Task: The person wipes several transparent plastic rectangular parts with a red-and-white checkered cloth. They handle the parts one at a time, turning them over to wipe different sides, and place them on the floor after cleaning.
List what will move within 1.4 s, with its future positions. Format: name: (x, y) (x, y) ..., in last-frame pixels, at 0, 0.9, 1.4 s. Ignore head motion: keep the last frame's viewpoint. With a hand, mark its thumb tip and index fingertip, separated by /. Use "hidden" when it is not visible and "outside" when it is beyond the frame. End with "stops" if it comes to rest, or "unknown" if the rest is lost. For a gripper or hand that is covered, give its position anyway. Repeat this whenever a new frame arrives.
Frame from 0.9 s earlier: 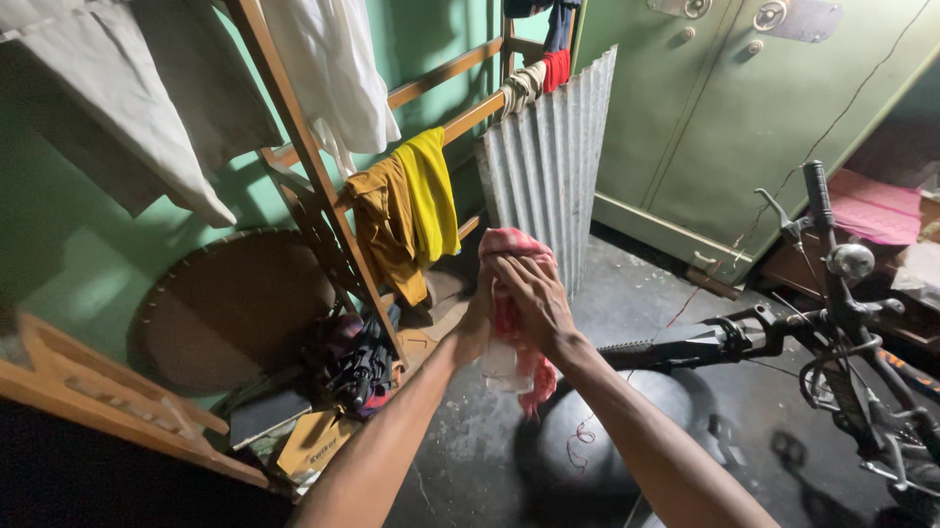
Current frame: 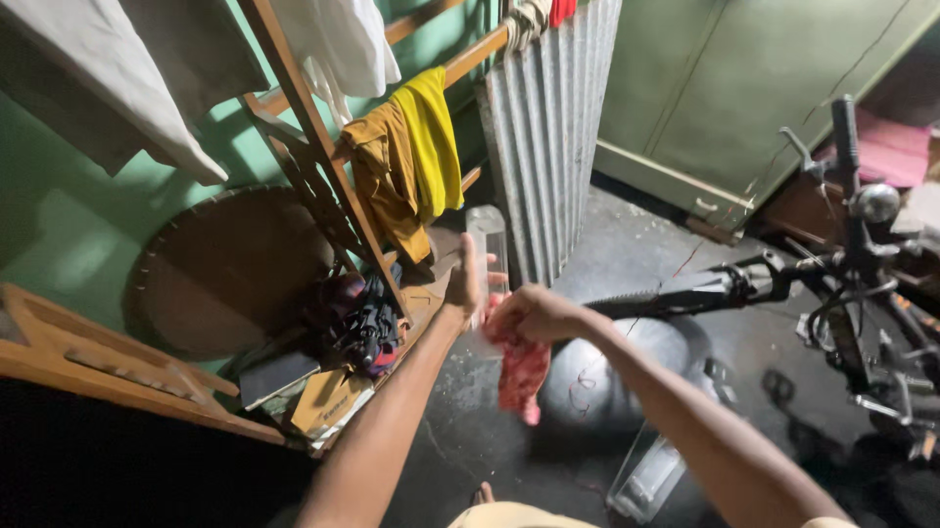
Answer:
transparent plastic rectangular part: (486, 279) (506, 326) (513, 337)
red-and-white checkered cloth: (520, 361) (557, 307) (563, 295)
left hand: (463, 237)/(494, 259) (503, 269)/(530, 305) (539, 273)/(554, 324)
right hand: (521, 330)/(495, 329) (590, 276)/(586, 253) (554, 260)/(552, 268)

